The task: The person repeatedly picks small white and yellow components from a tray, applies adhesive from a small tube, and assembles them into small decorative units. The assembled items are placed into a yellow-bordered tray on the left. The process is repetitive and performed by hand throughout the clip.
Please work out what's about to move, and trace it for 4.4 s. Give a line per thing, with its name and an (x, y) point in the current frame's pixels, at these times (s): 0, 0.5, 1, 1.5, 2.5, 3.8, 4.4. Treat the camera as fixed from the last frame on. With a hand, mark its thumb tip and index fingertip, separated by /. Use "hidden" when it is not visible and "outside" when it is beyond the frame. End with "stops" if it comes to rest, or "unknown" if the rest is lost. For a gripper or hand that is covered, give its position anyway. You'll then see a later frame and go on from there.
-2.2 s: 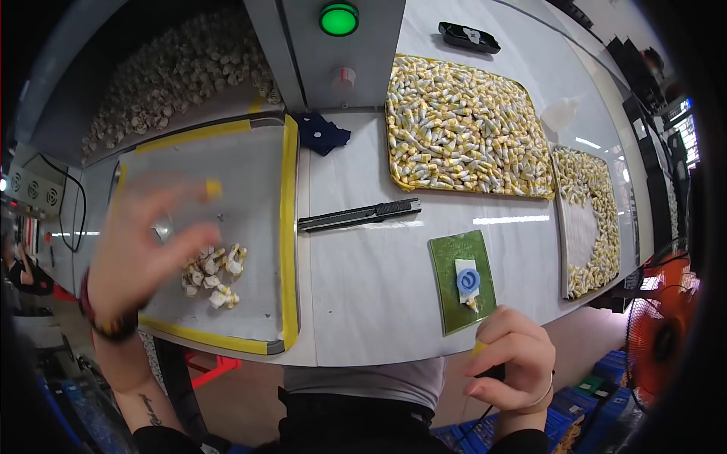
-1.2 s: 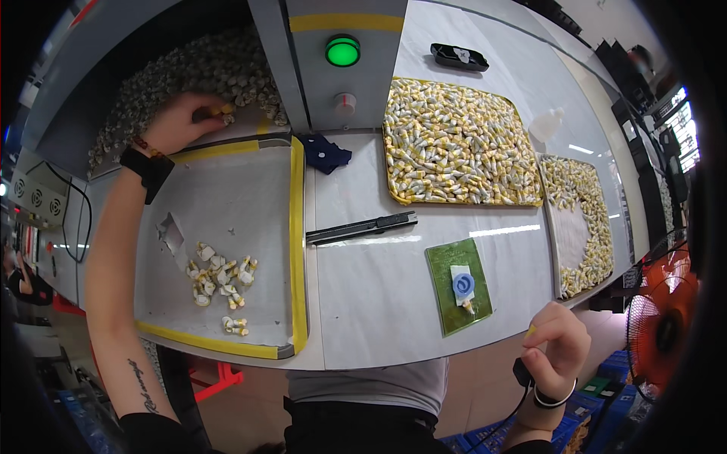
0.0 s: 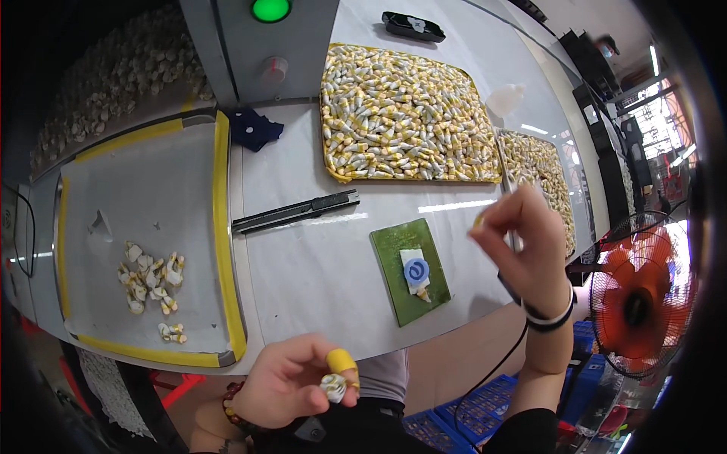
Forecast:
white and yellow figurine body: (333, 387) (349, 373) (371, 372) (378, 398) (335, 396) (362, 401) (378, 405)
white and yellow figurine limb: (471, 233) (425, 281) (402, 371) (384, 392) (353, 401) (384, 408) (398, 413)
white and yellow figurine limb: hidden hidden hidden hidden hidden (427, 297) (389, 396)
left hand: (314, 402)/(350, 368) (323, 382)/(363, 359) (354, 367)/(373, 368) (361, 389)/(381, 395) (312, 416)/(348, 377) (369, 416)/(358, 382) (376, 412)/(371, 394)
right hand: (471, 230)/(493, 226) (453, 287)/(441, 273) (410, 360)/(414, 364) (401, 379)/(392, 384) (532, 185)/(539, 181) (450, 306)/(441, 302) (386, 390)/(406, 395)

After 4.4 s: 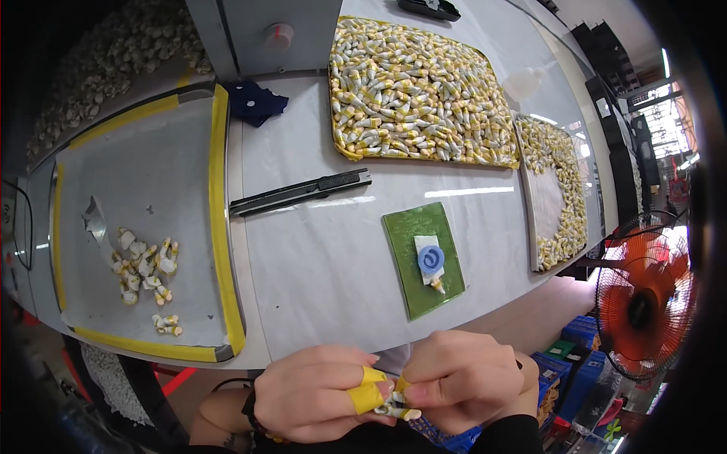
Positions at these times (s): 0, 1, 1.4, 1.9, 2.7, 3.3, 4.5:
white and yellow figurine body: (386, 404) (382, 394) (388, 403) (392, 393) (381, 423) (121, 321) (121, 321)
white and yellow figurine limb: (408, 414) (394, 408) (403, 417) (404, 407) (391, 437) hidden hidden
left hand: (384, 412)/(380, 394) (381, 408)/(381, 376) (379, 413)/(384, 394) (383, 414)/(391, 391) (358, 434)/(352, 411) (157, 67)/(150, 52) (323, 359)/(351, 368)
right hand: (396, 390)/(418, 397) (410, 392)/(408, 382) (395, 412)/(404, 396) (411, 411)/(408, 391) (410, 423)/(422, 397) (468, 377)/(486, 360) (496, 157)/(487, 150)

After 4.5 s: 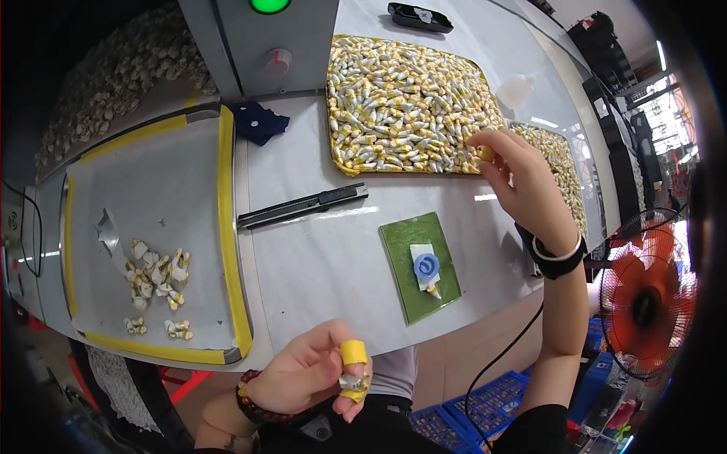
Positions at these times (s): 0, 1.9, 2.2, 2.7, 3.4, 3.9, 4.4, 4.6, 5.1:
white and yellow figurine body: (352, 382) (377, 359) (385, 373) (392, 392) (386, 387) (354, 391) (345, 393) stops
white and yellow figurine limb: hidden (421, 360) (387, 365) (394, 374) (404, 387) (376, 399) (364, 401) stops
white and yellow figurine limb: hidden hidden hidden hidden hidden hidden (541, 201) (455, 282) (432, 282)
left hand: (324, 358)/(350, 368) (352, 360)/(390, 345) (360, 367)/(387, 372) (376, 384)/(397, 384) (387, 407)/(388, 374) (364, 415)/(358, 369) (350, 418)/(344, 371) stops
right hand: (488, 167)/(479, 160) (444, 351)/(438, 331) (412, 369)/(404, 352) (405, 380)/(402, 362) (441, 382)/(434, 380) (533, 182)/(538, 173) (550, 191)/(548, 183) (471, 282)/(461, 270) (456, 283)/(445, 272)

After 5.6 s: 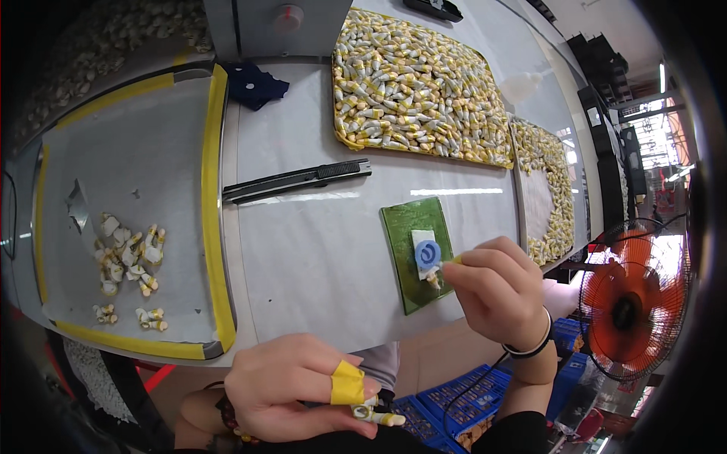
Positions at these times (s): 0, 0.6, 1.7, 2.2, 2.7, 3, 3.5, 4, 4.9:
white and yellow figurine body: (363, 410) (379, 413) (364, 398) (374, 396) (146, 288) stops
white and yellow figurine limb: (390, 420) (406, 420) (378, 418) (391, 417) hidden hidden hidden hidden hidden
white and yellow figurine limb: (437, 269) (396, 402) (380, 397) (386, 403) hidden hidden hidden hidden hidden
white and yellow figurine body: hidden hidden hidden hidden hidden hidden (154, 53) (323, 406) (339, 380)
left hand: (370, 424)/(369, 389) (382, 418)/(382, 391) (371, 423)/(370, 379) (378, 420)/(377, 389) (114, 215)/(121, 140) (190, 55)/(194, 28) (156, 64)/(159, 37) (337, 432)/(345, 407) (325, 391)/(352, 365)
right hand: (460, 281)/(453, 271) (395, 391)/(417, 396) (392, 415)/(398, 397) (383, 404)/(389, 389) (429, 393)/(455, 379) (468, 377)/(491, 368) (523, 253)/(535, 238) (486, 159)/(495, 155) (458, 272)/(451, 261)

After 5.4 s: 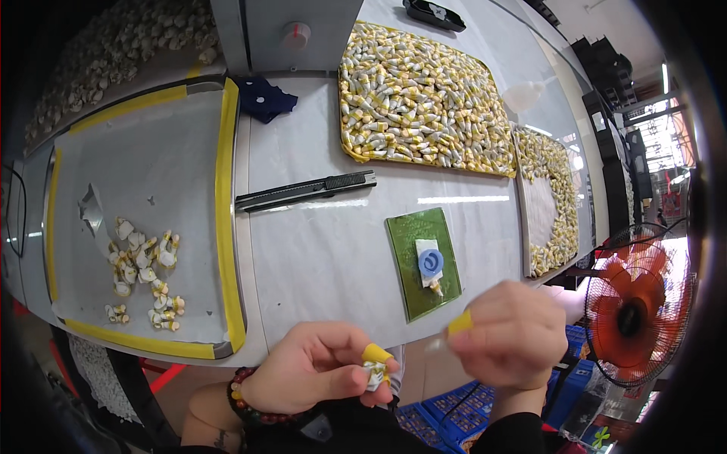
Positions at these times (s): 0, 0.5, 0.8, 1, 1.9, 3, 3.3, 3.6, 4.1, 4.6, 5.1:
white and yellow figurine body: (374, 375) (388, 392) (396, 393) (388, 393) (393, 385) (335, 400) (337, 402) (338, 401) (344, 406) (362, 394) (372, 408)
white and yellow figurine limb: (437, 343) (398, 384) (407, 388) (409, 388) (407, 390) (345, 409) (342, 412) (346, 413) (359, 422) (386, 405) (396, 415)
white and yellow figurine limb: hidden hidden hidden hidden hidden hidden hidden (473, 267) (428, 280) (426, 355) (387, 399)
left hand: (362, 380)/(383, 364) (377, 376)/(393, 393) (380, 376)/(395, 396) (373, 376)/(388, 396) (386, 400)/(401, 373) (347, 435)/(354, 379) (346, 435)/(355, 379) (352, 433)/(357, 381) (346, 428)/(358, 385) (372, 412)/(366, 375) (382, 414)/(378, 391)
right hand: (460, 339)/(450, 333) (419, 374)/(407, 381) (432, 383)/(418, 382) (439, 381)/(426, 379) (430, 393)/(415, 379) (547, 197)/(550, 191) (559, 192)/(561, 190) (499, 269)/(498, 263) (452, 289)/(444, 274) (438, 349)/(439, 342) (391, 392)/(412, 391)

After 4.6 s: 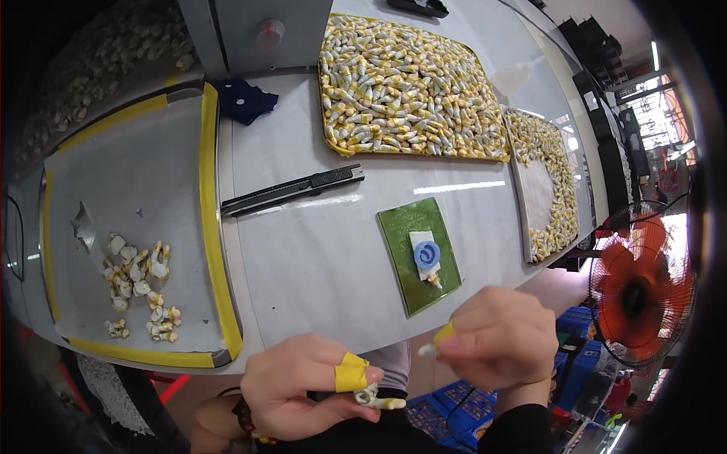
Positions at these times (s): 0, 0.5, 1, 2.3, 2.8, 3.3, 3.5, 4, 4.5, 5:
white and yellow figurine body: (365, 395) (376, 409) (376, 412) (178, 308) stops
white and yellow figurine limb: (391, 404) (401, 414) (402, 419) (190, 320) stops
white and yellow figurine limb: (428, 351) (392, 398) (393, 400) (194, 313) stops
white and yellow figurine body: hidden hidden hidden hidden hidden hidden (303, 447) (347, 389) (354, 397) (370, 384)
white and yellow figurine limb: hidden hidden hidden hidden hidden hidden hidden (455, 139) (448, 263) (434, 269)
left hand: (376, 413)/(366, 376) (387, 415)/(379, 393) (377, 416)/(380, 398) (172, 348)/(148, 296) (177, 77)/(178, 48) outside outside (325, 403)/(371, 401) (361, 432)/(381, 382) (364, 407)/(385, 365)
right hand: (440, 345)/(439, 339) (393, 392)/(414, 391) (390, 396)/(412, 391) (447, 384)/(474, 355) (488, 319)/(511, 309) (472, 152)/(473, 138) (464, 152)/(464, 137) (466, 142)/(469, 136) (467, 259)/(469, 254) (460, 270)/(449, 260)

